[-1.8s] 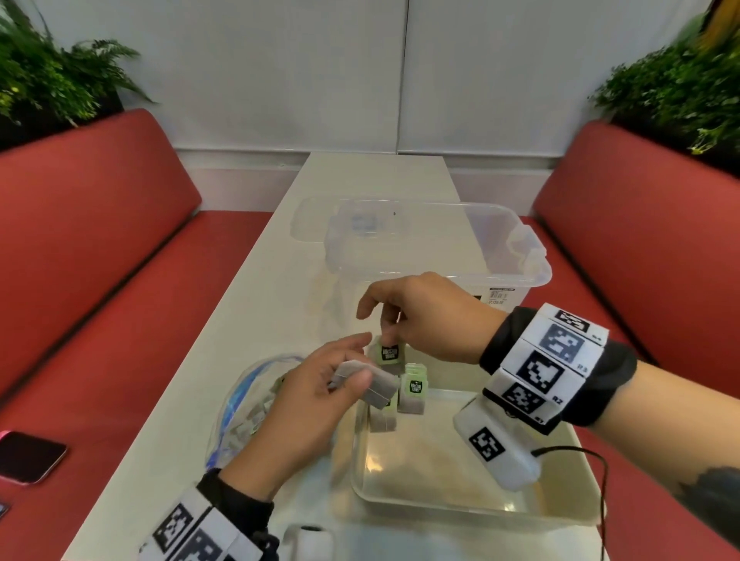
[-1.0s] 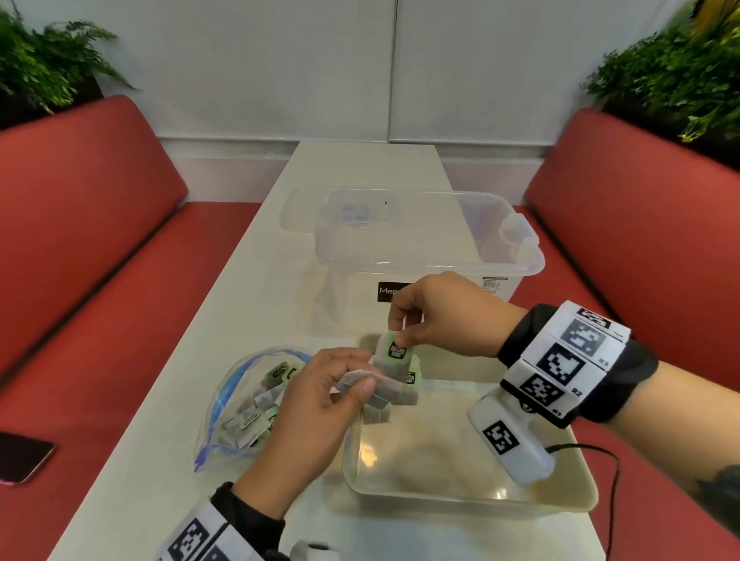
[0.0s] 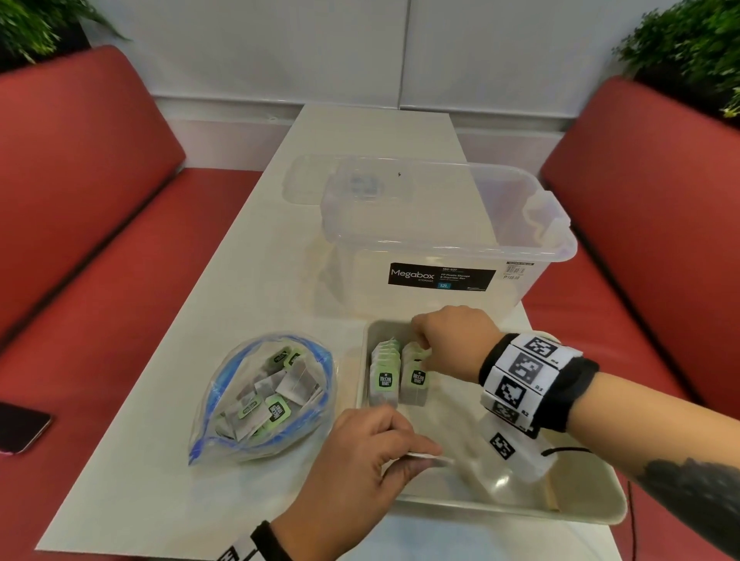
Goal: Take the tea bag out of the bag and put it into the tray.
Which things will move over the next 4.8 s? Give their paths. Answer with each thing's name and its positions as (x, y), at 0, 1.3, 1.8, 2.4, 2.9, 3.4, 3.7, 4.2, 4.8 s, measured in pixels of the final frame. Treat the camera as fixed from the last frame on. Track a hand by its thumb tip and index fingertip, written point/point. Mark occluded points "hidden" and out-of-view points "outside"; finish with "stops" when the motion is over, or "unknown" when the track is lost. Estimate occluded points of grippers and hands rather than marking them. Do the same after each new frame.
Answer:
tea bag with green tag: (425, 458) (391, 407) (397, 376) (415, 368) (426, 370) (415, 384) (414, 385) (413, 379) (413, 379)
left hand: (436, 456)/(446, 440) (396, 407)/(382, 368) (376, 335)/(382, 334) (413, 362)/(416, 356) (401, 400)/(402, 371) (392, 450)/(397, 415) (392, 451)/(396, 415) (393, 453)/(397, 413) (391, 452)/(394, 419)
right hand: (422, 355)/(424, 345) (432, 402)/(416, 389) (404, 351)/(412, 353) (412, 344)/(427, 347) (423, 358)/(425, 350) (423, 374)/(418, 369) (423, 367)/(423, 351) (430, 409)/(411, 406) (416, 429)/(382, 414)

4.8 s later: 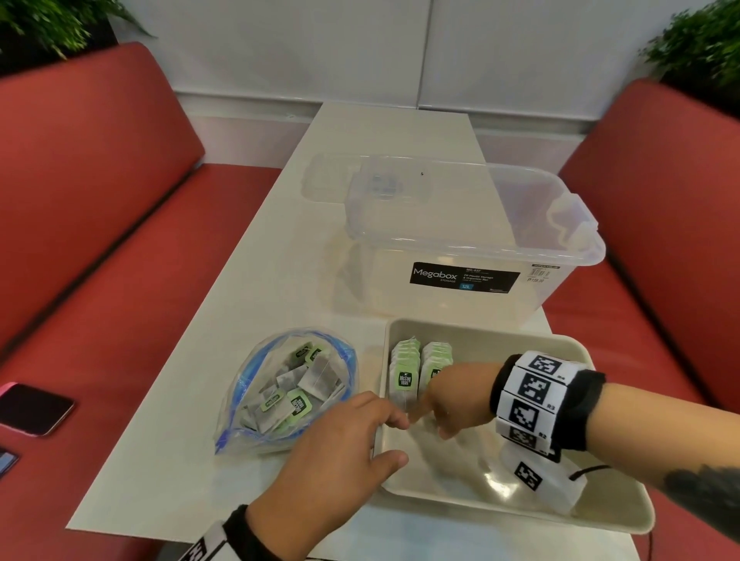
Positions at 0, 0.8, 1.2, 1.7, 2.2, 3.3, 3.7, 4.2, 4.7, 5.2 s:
bunch of green-tagged tea bags: hidden hidden hidden hidden hidden (270, 373) (244, 348) (307, 356) (321, 369) (404, 399)
left hand: (415, 450)/(419, 418) (417, 449)/(420, 416) (297, 409)/(318, 409) (238, 441)/(252, 382) (242, 442)/(250, 381) (199, 407)/(214, 359) (230, 347)/(229, 314) (288, 345)/(313, 324) (311, 356)/(324, 333) (401, 387)/(410, 376)
right hand: (436, 428)/(401, 412) (441, 425)/(416, 404) (416, 391)/(407, 381) (269, 406)/(275, 394) (261, 413)/(266, 380) (258, 374)/(269, 353) (237, 340)/(251, 326) (307, 348)/(294, 300) (385, 314)/(395, 310) (466, 322)/(468, 316)

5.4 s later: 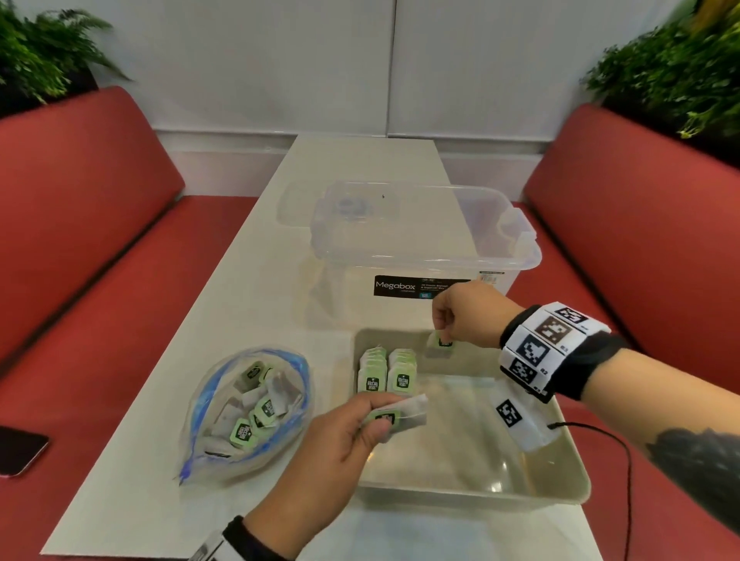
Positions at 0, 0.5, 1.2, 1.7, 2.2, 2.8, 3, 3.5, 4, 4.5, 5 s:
bunch of green-tagged tea bags: (394, 415) (396, 421) (396, 419) (379, 408) (375, 407) (359, 398) (371, 396) (369, 407) (364, 411) (354, 411) (354, 414)
tea bag with green tag: (439, 345) (423, 340) (412, 344) (424, 350) (432, 373) (432, 373) (432, 373) (432, 373) (422, 405) (420, 411) (421, 417)
left hand: (396, 419)/(409, 397) (393, 426)/(411, 400) (394, 421)/(410, 396) (371, 401)/(380, 389) (370, 398)/(374, 390) (366, 388)/(368, 370) (376, 390)/(386, 372) (370, 408)/(386, 378) (369, 412)/(384, 383) (358, 415)/(372, 388) (358, 420)/(373, 392)
right hand: (445, 335)/(440, 332) (434, 335)/(434, 324) (421, 349)/(419, 332) (424, 349)/(421, 333) (418, 344)/(420, 314) (398, 358)/(403, 349) (401, 360)/(414, 351) (438, 386)/(425, 378) (448, 409)/(441, 396) (440, 411)/(451, 404) (435, 426)/(414, 425)

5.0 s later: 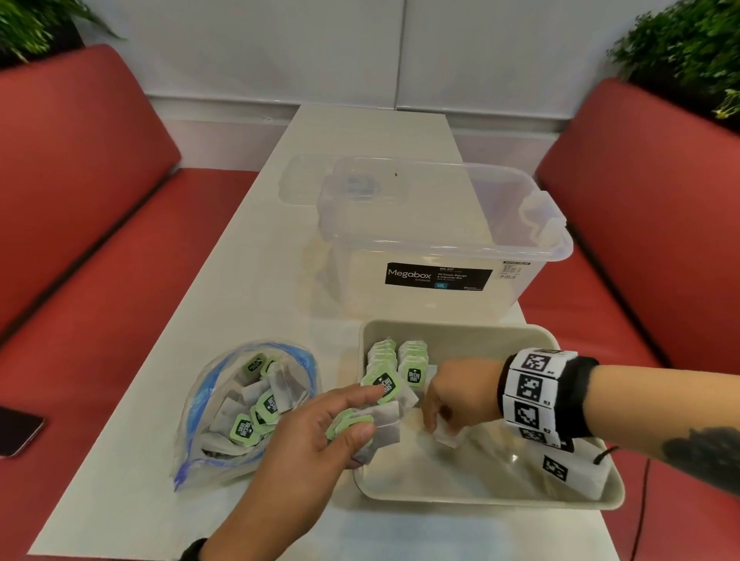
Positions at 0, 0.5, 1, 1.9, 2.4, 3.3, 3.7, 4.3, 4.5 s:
bunch of green-tagged tea bags: (368, 421) (369, 418) (363, 404) (418, 421) (413, 421) (413, 417) (389, 407) (402, 412) (410, 416)
tea bag with green tag: (447, 433) (442, 432) (450, 428) (473, 356) (445, 348) (440, 355) (469, 399) stops
left hand: (371, 426)/(390, 398) (374, 421)/(389, 393) (368, 405)/(383, 379) (415, 441)/(432, 405) (407, 440)/(428, 402) (412, 438)/(435, 402) (388, 408)/(412, 386) (401, 407)/(432, 378) (411, 416)/(448, 397)
right hand: (449, 426)/(425, 424) (446, 422)/(450, 413) (446, 425)/(425, 417) (470, 340)/(449, 320) (445, 325)/(431, 306) (438, 344)/(424, 313) (400, 356)/(394, 340) (436, 346)/(442, 339) (437, 355)/(446, 348)

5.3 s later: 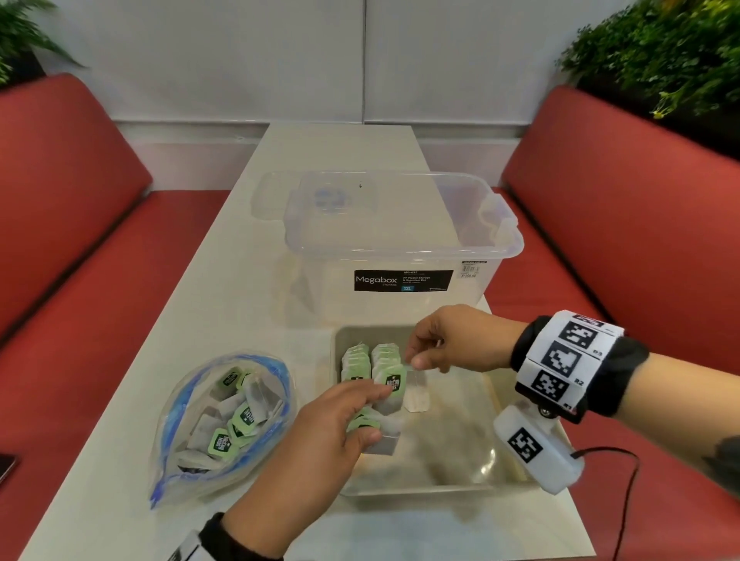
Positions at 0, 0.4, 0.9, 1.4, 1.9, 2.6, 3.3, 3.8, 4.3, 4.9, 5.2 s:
bunch of green-tagged tea bags: (378, 426) (374, 429) (373, 424) (367, 416) (407, 393) (412, 405) (406, 431) (409, 441) stops
tea bag with green tag: (416, 392) (416, 392) (426, 412) (433, 414) (433, 352) (407, 384) (417, 377) (417, 338) (407, 352) stops
left hand: (381, 425)/(404, 387) (376, 430)/(401, 394) (377, 428)/(398, 394) (365, 425)/(389, 382) (386, 407)/(417, 391) (401, 413)/(426, 397) (391, 437)/(412, 432) (383, 454)/(413, 449) (375, 460)/(407, 450) (372, 465)/(404, 447) (373, 467)/(407, 446)
right hand: (408, 367)/(404, 362) (438, 399)/(413, 385) (432, 389)/(441, 385) (447, 399)/(445, 392) (435, 356)/(431, 351) (403, 361)/(409, 378) (424, 361)/(416, 359) (426, 324)/(423, 317) (411, 334)/(409, 322) (408, 340)/(407, 325) (406, 339)/(407, 322)

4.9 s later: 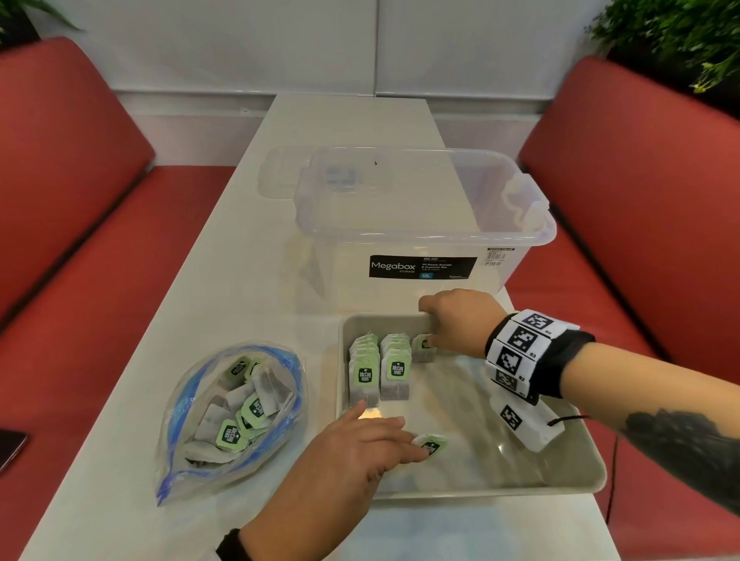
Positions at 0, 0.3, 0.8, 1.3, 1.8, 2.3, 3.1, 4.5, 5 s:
bunch of green-tagged tea bags: (427, 445) (427, 442) (425, 433) (410, 408) (411, 416) (414, 415) (416, 419) stops
left hand: (390, 465)/(424, 449) (390, 467)/(427, 447) (403, 446)/(431, 424) (402, 424)/(422, 384) (392, 433)/(427, 401) (394, 433)/(430, 404) (402, 436)/(429, 411) (403, 438)/(428, 403) (408, 441)/(437, 401)

